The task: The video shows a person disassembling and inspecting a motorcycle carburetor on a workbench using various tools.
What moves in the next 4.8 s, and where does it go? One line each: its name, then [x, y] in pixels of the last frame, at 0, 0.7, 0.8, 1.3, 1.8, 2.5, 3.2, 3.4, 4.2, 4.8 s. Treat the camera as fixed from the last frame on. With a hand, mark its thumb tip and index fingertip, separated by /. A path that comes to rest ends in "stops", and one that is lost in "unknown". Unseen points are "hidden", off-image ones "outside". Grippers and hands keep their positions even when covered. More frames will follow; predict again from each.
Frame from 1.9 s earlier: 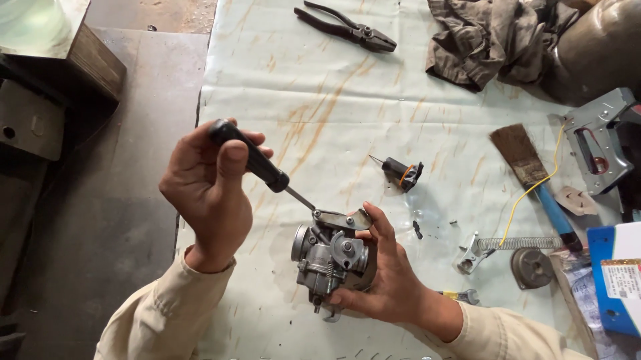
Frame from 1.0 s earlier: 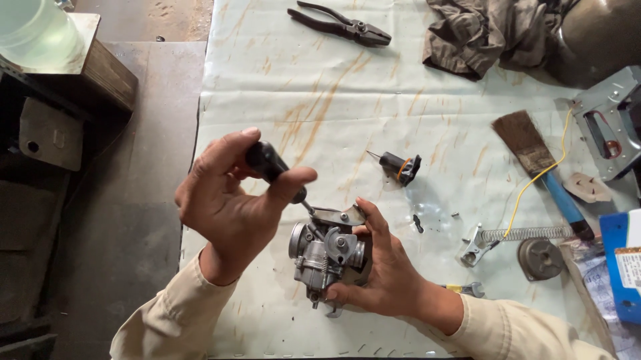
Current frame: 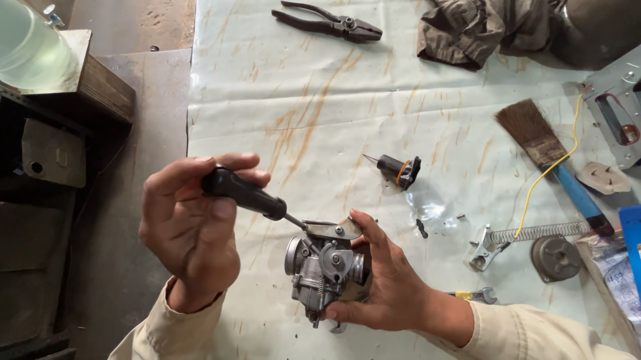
left hand: [236, 193]/[199, 150] [253, 188]/[201, 150] [250, 191]/[215, 154] [267, 211]/[223, 159] [282, 215]/[226, 162] [281, 220]/[232, 170] [275, 216]/[209, 176] [283, 218]/[208, 184] [292, 219]/[224, 184] [280, 219]/[226, 181]

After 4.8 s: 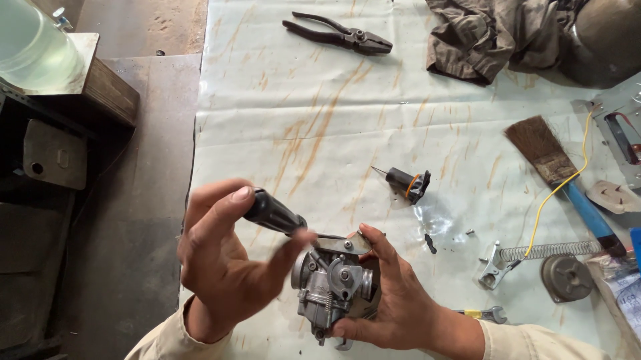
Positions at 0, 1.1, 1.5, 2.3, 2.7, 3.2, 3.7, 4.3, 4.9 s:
black-handled screwdriver: [283, 218] [288, 222] [285, 223] [284, 213] [279, 216] [281, 220] [275, 223] [272, 221] [274, 228]
left hand: [293, 230]/[242, 191] [300, 238]/[251, 195] [308, 241]/[241, 194] [293, 232]/[233, 188] [289, 231]/[227, 188] [293, 235]/[241, 188] [284, 231]/[246, 190] [292, 224]/[244, 182] [237, 189]/[269, 194]
right hand: [337, 335]/[365, 225] [336, 335]/[364, 225] [335, 334]/[361, 224] [333, 336]/[360, 225] [333, 337]/[358, 227] [331, 339]/[357, 229] [331, 341]/[355, 229] [323, 350]/[364, 230] [317, 350]/[368, 225]

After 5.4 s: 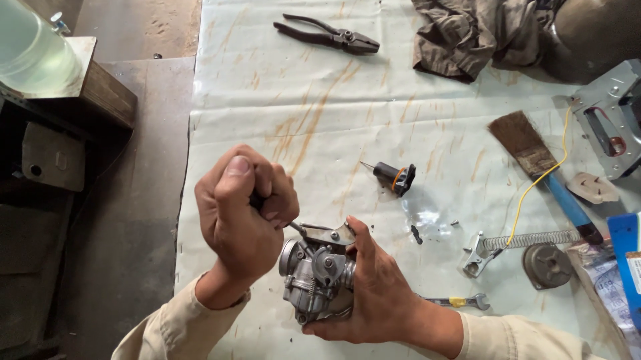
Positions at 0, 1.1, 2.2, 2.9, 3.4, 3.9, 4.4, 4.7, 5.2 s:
black-handled screwdriver: [272, 211] [297, 199] [348, 221] [303, 194] [332, 211] [323, 215] [344, 218] hidden hidden
metal carburetor body: [316, 272] [321, 280] [327, 286] [318, 281] [328, 289] [328, 288] [347, 285] [353, 288] [329, 298]
left hand: [234, 158]/[256, 189] [233, 170]/[302, 196] [338, 207]/[335, 169] [264, 152]/[290, 129] [305, 196]/[300, 161] [293, 182]/[322, 198] [328, 211]/[353, 214] [371, 204]/[379, 224] [381, 187]/[381, 222]
right hand: [310, 331]/[354, 216] [311, 334]/[352, 221] [308, 338]/[355, 224] [309, 336]/[352, 221] [310, 338]/[354, 222] [308, 333]/[354, 229] [316, 312]/[334, 246] [318, 306]/[315, 256] [323, 305]/[317, 261]

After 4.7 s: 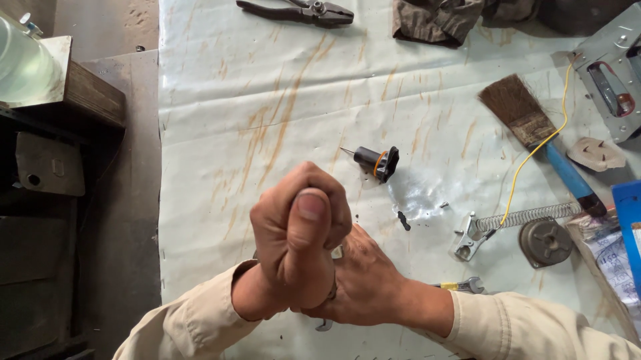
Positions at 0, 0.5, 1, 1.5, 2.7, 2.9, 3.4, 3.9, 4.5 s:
black-handled screwdriver: hidden hidden hidden [234, 191] [333, 166] [327, 155] [332, 170] [327, 180] [397, 141]
metal carburetor body: [332, 280] [305, 293] [296, 289] [279, 275] [275, 280] stops
left hand: [311, 198]/[336, 216] [328, 177]/[339, 214] [296, 162]/[319, 200] [175, 131]/[202, 140] [328, 135]/[313, 129] [311, 136]/[302, 129] [313, 163]/[309, 161] [315, 175]/[310, 145] [299, 127]/[298, 119]
right hand: [296, 301]/[290, 250] [301, 299]/[292, 255] [293, 308]/[290, 256] [290, 314]/[296, 236] [352, 176]/[349, 175] [374, 162]/[367, 151] [375, 158]/[368, 152] [357, 182]/[344, 154] [364, 175]/[364, 143]

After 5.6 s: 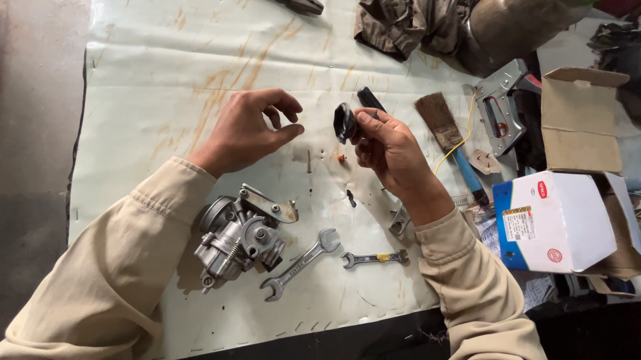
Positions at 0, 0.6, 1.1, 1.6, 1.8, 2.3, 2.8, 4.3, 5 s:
black throttle slide with diaphragm: [347, 124] [322, 119] [284, 94] [314, 134] [316, 140] [316, 137] [315, 138] [319, 144] [317, 145]
thin metal jet needle: [309, 161] [309, 161] [341, 141] [373, 121] [356, 125] [340, 127] [342, 134] hidden hidden
left hand: [299, 128]/[296, 112] [313, 138]/[322, 107] [269, 76]/[288, 79] [308, 148]/[306, 85] [310, 150]/[313, 91] [312, 146]/[311, 85] [308, 148]/[313, 90] [304, 152]/[324, 109] [301, 150]/[319, 113]
right hand: [367, 114]/[352, 120] [330, 147]/[326, 127] [308, 176]/[296, 164] [361, 124]/[364, 114] [347, 134]/[351, 128] [331, 151]/[334, 140] [331, 156]/[331, 144] [324, 151]/[321, 142] [327, 154]/[325, 140]

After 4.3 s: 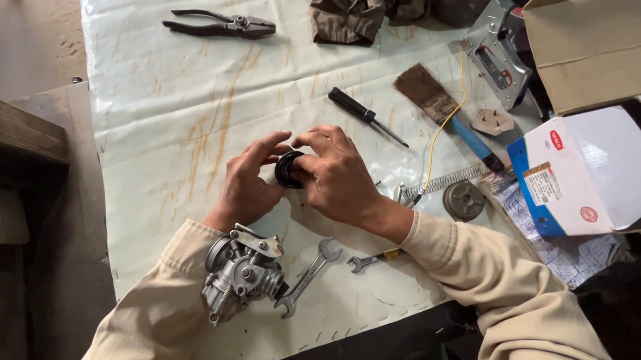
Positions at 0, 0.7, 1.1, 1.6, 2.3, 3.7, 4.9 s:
black throttle slide with diaphragm: [289, 170] [289, 170] [291, 169] [289, 172] [289, 173] [289, 173] [314, 129]
left hand: [288, 176]/[288, 132] [285, 175]/[287, 137] [286, 174]/[285, 141] [287, 174]/[284, 146] [284, 175]/[278, 150] stops
right hand: [299, 174]/[294, 165] [304, 175]/[298, 162] [306, 175]/[296, 163] [304, 177]/[295, 164] [309, 176]/[295, 168] [304, 177]/[299, 169] [331, 113]/[316, 131]

